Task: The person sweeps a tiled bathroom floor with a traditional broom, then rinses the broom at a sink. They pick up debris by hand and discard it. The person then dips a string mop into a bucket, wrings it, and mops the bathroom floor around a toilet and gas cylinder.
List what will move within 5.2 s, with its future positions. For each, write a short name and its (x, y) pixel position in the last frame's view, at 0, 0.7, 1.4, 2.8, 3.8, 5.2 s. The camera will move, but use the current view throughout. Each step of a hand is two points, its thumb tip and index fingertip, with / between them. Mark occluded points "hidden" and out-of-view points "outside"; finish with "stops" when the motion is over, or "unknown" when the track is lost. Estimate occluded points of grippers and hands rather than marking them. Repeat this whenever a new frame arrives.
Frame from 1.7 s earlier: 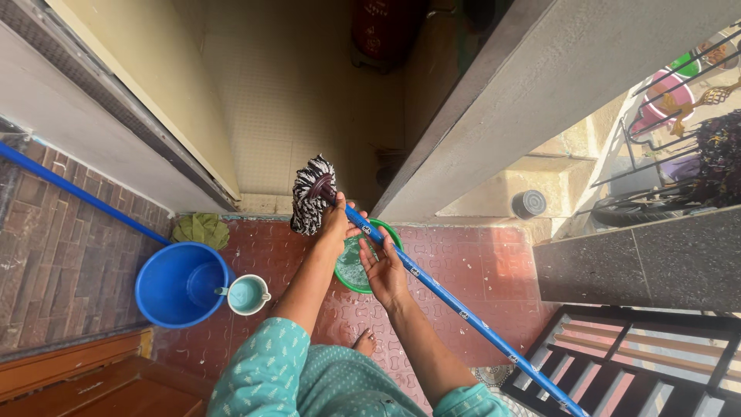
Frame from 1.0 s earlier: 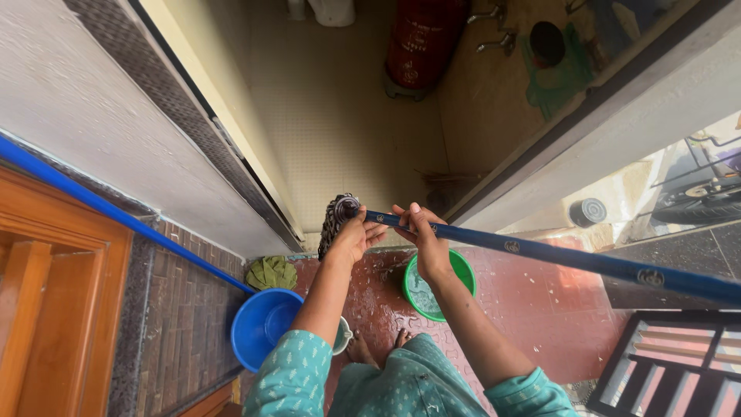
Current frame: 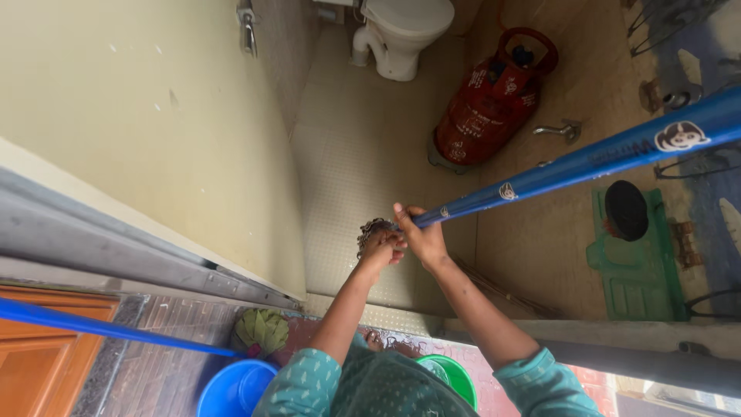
string mop with blue handle: (431, 218) (445, 127) (423, 19) outside outside outside
left hand: (395, 236)/(400, 240) (412, 151)/(416, 153) (417, 10)/outside outside outside outside
right hand: (397, 207)/(400, 226) (428, 112)/(427, 134) (417, 19)/(423, 28) (413, 19)/(425, 29) outside outside

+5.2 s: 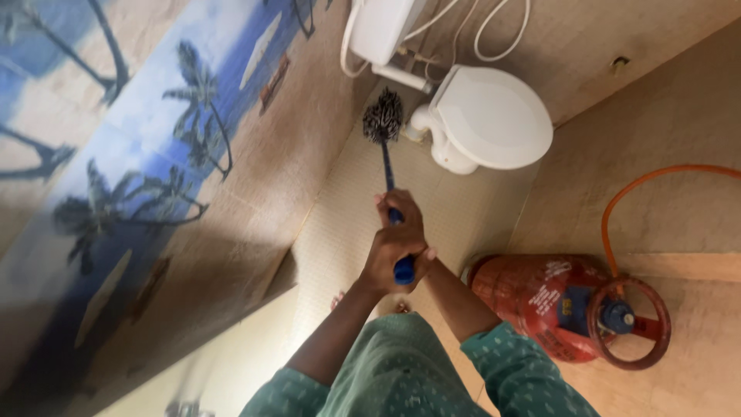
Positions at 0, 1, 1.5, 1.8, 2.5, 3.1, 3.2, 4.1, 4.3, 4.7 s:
string mop with blue handle: (390, 185) (389, 134) (383, 165) (399, 148) (406, 117) (415, 113) (407, 113) (376, 176) (402, 192) (447, 238)
left hand: (432, 252)/(410, 264) (372, 164)/(374, 175) (368, 226)/(370, 238) (387, 202)/(387, 209) (386, 163)/(386, 171) (417, 152)/(410, 158) (408, 153)/(399, 164) (352, 113)/(356, 153) (367, 143)/(373, 164) (434, 221)/(420, 241)
right hand: (375, 209)/(386, 205) (356, 158)/(367, 166) (353, 203)/(365, 210) (375, 187)/(381, 190) (375, 159)/(385, 161) (384, 150)/(390, 139) (372, 149)/(380, 140) (368, 181)/(369, 178) (398, 196)/(405, 197) (442, 226)/(450, 242)

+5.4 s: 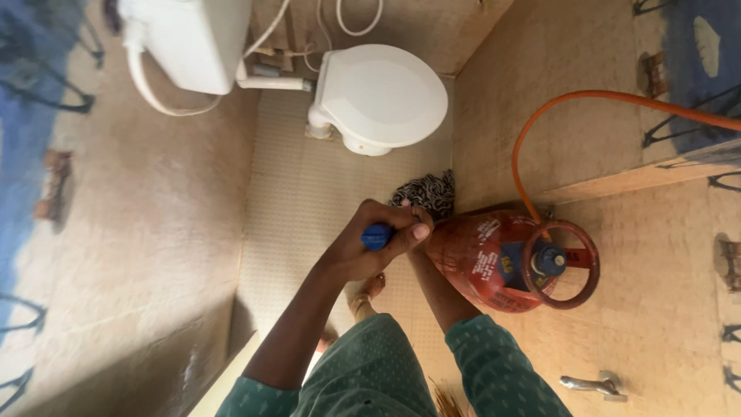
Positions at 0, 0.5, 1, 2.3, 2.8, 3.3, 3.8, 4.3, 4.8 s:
string mop with blue handle: (415, 215) (463, 150) (472, 104) outside outside outside outside outside outside
left hand: (431, 229)/(414, 247) (543, 95)/(508, 129) (565, 26)/(518, 68) outside outside outside outside outside outside
right hand: (396, 212)/(401, 214) (433, 149)/(434, 151) (440, 149)/(435, 149) (477, 13)/(464, 14) outside outside outside outside/(403, 11) outside

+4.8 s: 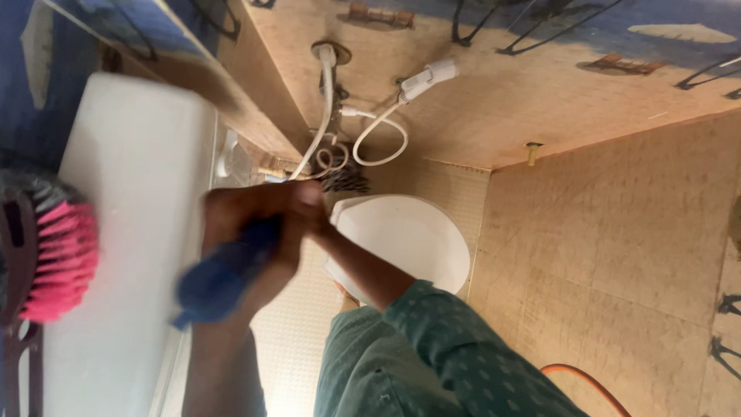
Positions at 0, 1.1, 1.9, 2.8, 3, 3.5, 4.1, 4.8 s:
string mop with blue handle: (284, 220) (484, 165) (574, 230) (353, 205) (297, 207) (381, 181) (562, 166) (507, 172)
left hand: (311, 190)/(314, 205) (571, 131)/(531, 174) (716, 187)/(655, 198) (380, 205)/(359, 214) (299, 191)/(295, 213) (448, 122)/(427, 174) (683, 149)/(637, 170) (594, 110)/(596, 107)
right hand: (273, 202)/(278, 203) (459, 158)/(451, 151) (523, 223)/(525, 213) (338, 186)/(346, 183) (283, 204)/(288, 204) (351, 191)/(348, 174) (519, 167)/(519, 161) (471, 188)/(472, 187)

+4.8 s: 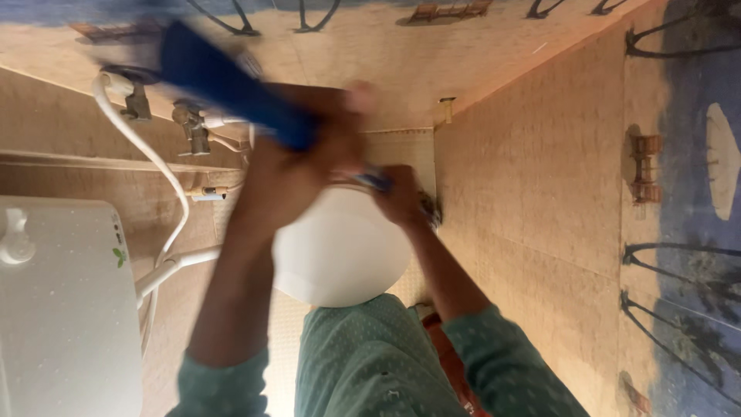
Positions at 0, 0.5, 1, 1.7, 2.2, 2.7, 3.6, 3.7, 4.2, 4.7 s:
string mop with blue handle: (361, 174) (221, 206) (335, 140) (491, 347) outside outside outside outside outside outside
left hand: (350, 119)/(352, 114) (141, 171)/(159, 191) (380, 126)/(362, 175) outside/(506, 408) outside outside outside outside outside outside
right hand: (367, 183)/(368, 181) (221, 210)/(220, 205) (320, 177)/(317, 159) (477, 307)/(462, 280) (401, 358)/(403, 364) (392, 393)/(400, 380) outside outside outside outside

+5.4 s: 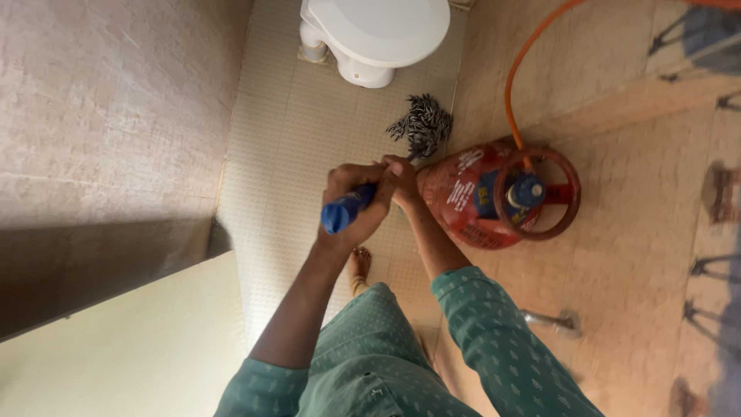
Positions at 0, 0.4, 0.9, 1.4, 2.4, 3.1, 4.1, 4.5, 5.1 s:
string mop with blue handle: (384, 181) (325, 263) (296, 319) (262, 303) (218, 234) (375, 183) (193, 299) (170, 299) (269, 148)
left hand: (393, 173)/(390, 188) (316, 285)/(302, 308) (280, 362)/(278, 355) (183, 411)/(171, 389) (157, 246)/(163, 232) (351, 212)/(356, 213) outside (139, 319)/(125, 313) (260, 98)/(249, 146)
right hand: (376, 164)/(390, 175) (314, 237)/(323, 240) (293, 297)/(312, 305) (242, 241)/(258, 235) (247, 205)/(258, 198) (367, 169)/(383, 175) (215, 275)/(213, 267) (223, 244)/(205, 249) (282, 156)/(276, 145)

